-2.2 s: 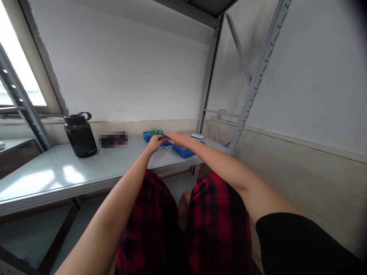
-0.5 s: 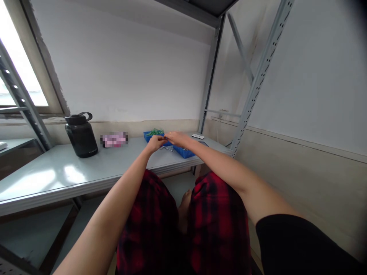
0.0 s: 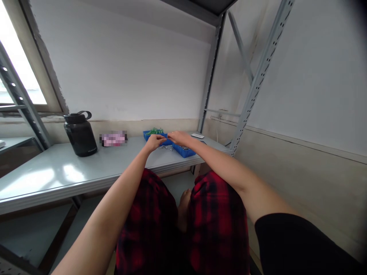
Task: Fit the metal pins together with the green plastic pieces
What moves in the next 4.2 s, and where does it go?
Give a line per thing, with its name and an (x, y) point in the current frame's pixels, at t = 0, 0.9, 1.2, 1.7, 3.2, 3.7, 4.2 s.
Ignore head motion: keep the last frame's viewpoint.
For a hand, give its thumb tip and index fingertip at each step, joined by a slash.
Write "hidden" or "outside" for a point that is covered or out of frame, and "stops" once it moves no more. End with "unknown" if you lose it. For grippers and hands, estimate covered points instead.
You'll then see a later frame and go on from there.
left hand: (168, 139)/(166, 142) (165, 137)/(165, 140) (165, 138)/(165, 140) (166, 138)/(165, 141) (159, 145)/(160, 144) (160, 147)/(160, 148) unknown

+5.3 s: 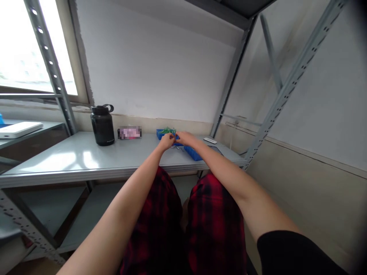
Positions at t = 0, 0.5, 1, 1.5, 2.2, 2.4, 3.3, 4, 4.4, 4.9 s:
left hand: (174, 139)/(176, 141) (178, 138)/(178, 139) (178, 140)/(179, 143) (181, 142)/(180, 142) (182, 137)/(181, 140) (181, 137)/(180, 139) (179, 143)/(178, 144) stops
right hand: (174, 141)/(175, 138) (180, 140)/(179, 142) (180, 141)/(181, 140) (180, 143)/(180, 144) (182, 137)/(182, 139) (180, 138)/(180, 139) (186, 141)/(186, 142) stops

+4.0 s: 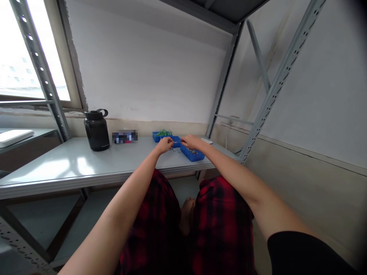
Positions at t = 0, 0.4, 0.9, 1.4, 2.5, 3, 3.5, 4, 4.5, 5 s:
left hand: (173, 143)/(174, 146) (173, 143)/(174, 146) (174, 144)/(174, 146) (176, 135)/(177, 137) (177, 144)/(176, 146) (176, 144)/(175, 145) (177, 139)/(178, 141) (177, 140)/(177, 143) stops
right hand: (182, 143)/(183, 145) (182, 143)/(182, 145) (182, 144)/(182, 145) (179, 139)/(178, 142) (183, 141)/(183, 143) (189, 138)/(189, 140) (182, 138)/(182, 142) (179, 141)/(178, 141) (182, 142)/(182, 144) (184, 141)/(183, 144)

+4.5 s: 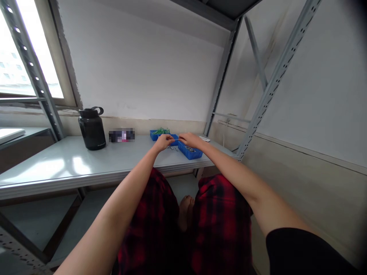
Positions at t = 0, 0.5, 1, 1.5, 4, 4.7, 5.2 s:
right hand: (179, 140)/(180, 142) (181, 139)/(181, 142) (181, 139)/(181, 142) (189, 144)/(189, 145) (166, 140)/(164, 139) (172, 145)/(171, 146) (169, 141)/(170, 142)

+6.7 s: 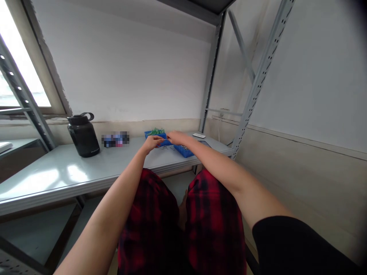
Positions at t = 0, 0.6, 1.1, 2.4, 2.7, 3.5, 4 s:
right hand: (169, 140)/(168, 142) (167, 141)/(167, 143) (166, 138)/(165, 139) (174, 137)/(173, 139) (173, 137)/(171, 139) (167, 136)/(164, 134) (171, 137)/(170, 139)

